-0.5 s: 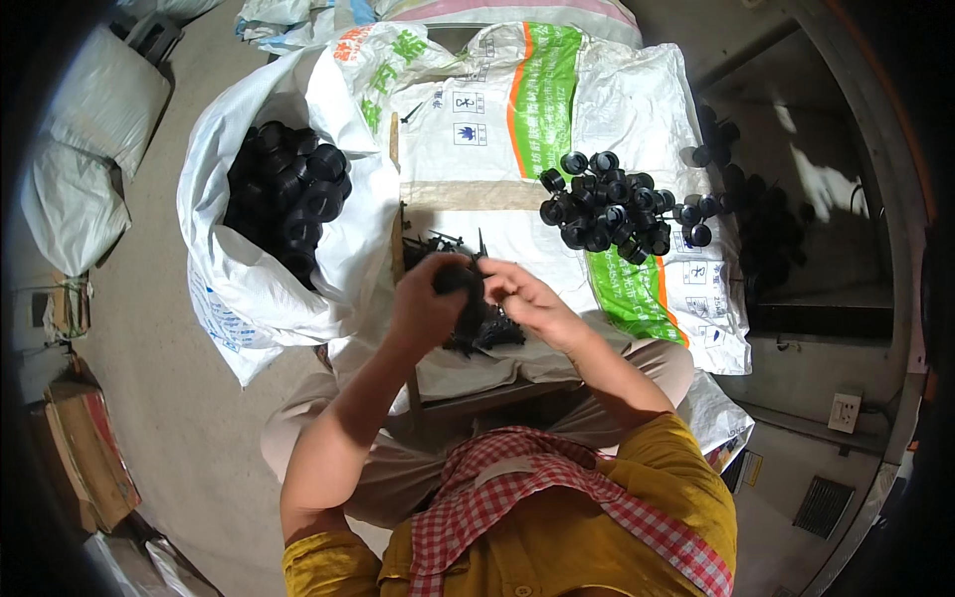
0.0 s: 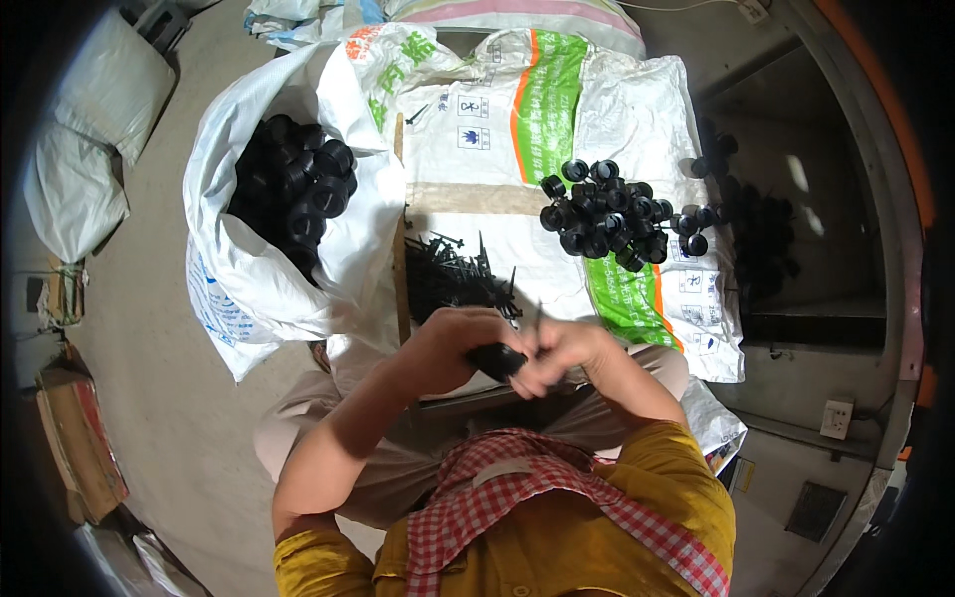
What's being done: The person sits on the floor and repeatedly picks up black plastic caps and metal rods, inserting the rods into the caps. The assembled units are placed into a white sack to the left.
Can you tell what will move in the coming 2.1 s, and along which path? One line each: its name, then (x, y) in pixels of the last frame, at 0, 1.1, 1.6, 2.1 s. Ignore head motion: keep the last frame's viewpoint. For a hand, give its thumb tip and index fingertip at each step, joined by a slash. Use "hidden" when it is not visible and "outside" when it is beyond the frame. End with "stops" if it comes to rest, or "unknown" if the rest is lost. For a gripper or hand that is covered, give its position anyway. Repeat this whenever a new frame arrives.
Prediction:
cluster of black caps on rods: (615, 231) (605, 228) (572, 247) (541, 279)
left hand: (493, 357)/(510, 340) (385, 285)/(377, 219) (426, 300)/(431, 243) (476, 305)/(464, 252)
right hand: (532, 380)/(533, 378) (595, 206)/(629, 185) (573, 257)/(580, 244) (567, 266)/(575, 270)

